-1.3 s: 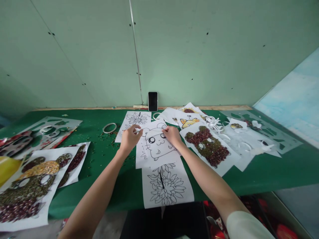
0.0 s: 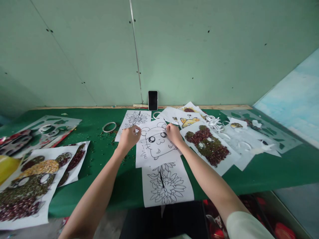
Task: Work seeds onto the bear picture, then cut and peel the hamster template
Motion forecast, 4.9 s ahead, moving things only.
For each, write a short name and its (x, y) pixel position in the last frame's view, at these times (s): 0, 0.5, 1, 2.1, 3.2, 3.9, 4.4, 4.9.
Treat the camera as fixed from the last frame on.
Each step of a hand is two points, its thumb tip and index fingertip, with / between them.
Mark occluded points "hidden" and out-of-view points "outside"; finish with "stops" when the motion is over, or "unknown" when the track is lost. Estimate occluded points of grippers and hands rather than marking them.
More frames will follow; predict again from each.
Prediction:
right hand: (168, 127)/(166, 130) (167, 130)/(164, 130) (168, 132)/(162, 132) (168, 131)/(163, 128) (164, 135)/(159, 134) (161, 136)/(157, 134) (160, 137)/(155, 135) (157, 139)/(152, 136)

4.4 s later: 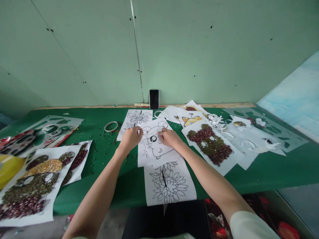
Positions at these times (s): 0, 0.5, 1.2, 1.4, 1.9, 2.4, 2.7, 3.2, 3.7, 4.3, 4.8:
red and green seed bear picture: (211, 143) (211, 143) (211, 143) (211, 143) (211, 143) (211, 143) (211, 143) (211, 143) (209, 144) (209, 144) (218, 142)
strip of white tape: (151, 132) (149, 132) (148, 133) (148, 134) (148, 134) (147, 135) (146, 136) (144, 135) stops
left hand: (142, 130)/(142, 134) (143, 131)/(142, 135) (144, 132)/(144, 134) (143, 134)/(144, 133) (143, 136)/(144, 135) (143, 138)/(142, 140) (140, 138)/(141, 140) stops
right hand: (161, 136)/(157, 134) (158, 138)/(153, 136) (155, 140)/(151, 137) (155, 140)/(150, 137) (155, 140)/(150, 136) (154, 140)/(150, 136) (154, 140)/(150, 137) (191, 123)/(192, 119) (213, 132)/(217, 130) (214, 133)/(214, 133) (221, 131)/(222, 131)

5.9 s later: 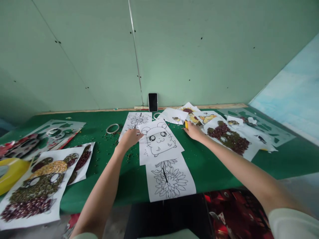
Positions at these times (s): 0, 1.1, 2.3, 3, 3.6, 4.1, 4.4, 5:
yellow utility knife: (186, 125) (154, 112) (151, 123) (149, 125) stops
left hand: (143, 135)/(141, 137) (141, 134)/(140, 137) (143, 142)/(144, 137) stops
right hand: (185, 129)/(187, 125) (159, 107)/(164, 112) (148, 118)/(150, 119) (146, 121)/(146, 122) (146, 121)/(145, 123) (144, 127)/(144, 122) stops

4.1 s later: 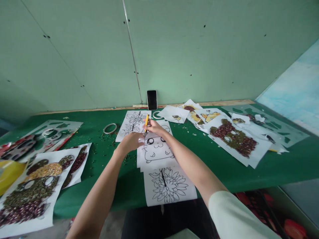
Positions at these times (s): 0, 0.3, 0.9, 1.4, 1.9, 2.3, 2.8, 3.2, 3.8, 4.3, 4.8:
left hand: (143, 143)/(144, 140) (143, 143)/(144, 140) (143, 143)/(144, 139) (143, 143)/(144, 139) (142, 137)/(142, 137) (141, 134)/(136, 140) (139, 134)/(135, 140) (138, 134)/(135, 139) stops
right hand: (142, 127)/(142, 121) (141, 127)/(142, 121) (142, 126)/(143, 121) (142, 125)/(143, 120) (146, 121)/(148, 119) (141, 124)/(142, 126) (140, 126)/(142, 129) stops

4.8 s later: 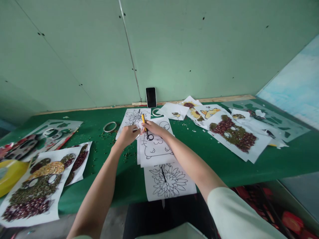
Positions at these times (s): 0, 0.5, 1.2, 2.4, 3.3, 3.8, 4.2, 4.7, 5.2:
yellow utility knife: (144, 121) (144, 121) (143, 121) (171, 121) (176, 125) stops
left hand: (139, 130)/(136, 135) (139, 129)/(136, 134) (134, 125)/(131, 131) (135, 128)/(135, 132) (135, 131)/(136, 131) (135, 131)/(136, 131) (135, 131)/(136, 132) (136, 129)/(138, 128) (144, 131)/(147, 131)
right hand: (139, 124)/(140, 127) (139, 124)/(141, 128) (139, 123)/(140, 129) (171, 122)/(172, 123) unknown

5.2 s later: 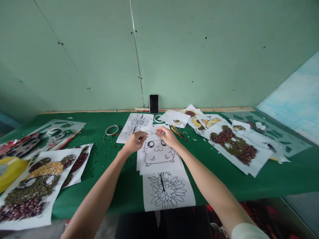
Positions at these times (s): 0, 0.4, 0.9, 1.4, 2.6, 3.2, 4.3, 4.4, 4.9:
strip of white tape: (152, 133) (155, 134) (156, 130) (155, 131) (158, 129) (157, 132) (158, 133) stops
left hand: (146, 136)/(149, 137) (149, 137)/(151, 137) (145, 133)/(147, 130) (147, 133)/(149, 132) (147, 135)/(151, 134) (146, 135)/(148, 135) (146, 136)/(149, 137) (147, 136)/(150, 138) (150, 138)/(153, 139)
right hand: (155, 132)/(155, 132) (159, 133)/(161, 137) (164, 130)/(166, 133) (160, 132)/(159, 132) (165, 126)/(164, 125) (166, 132)/(167, 134) (168, 133)/(169, 137) (168, 133)/(169, 138) (168, 135)/(170, 141)

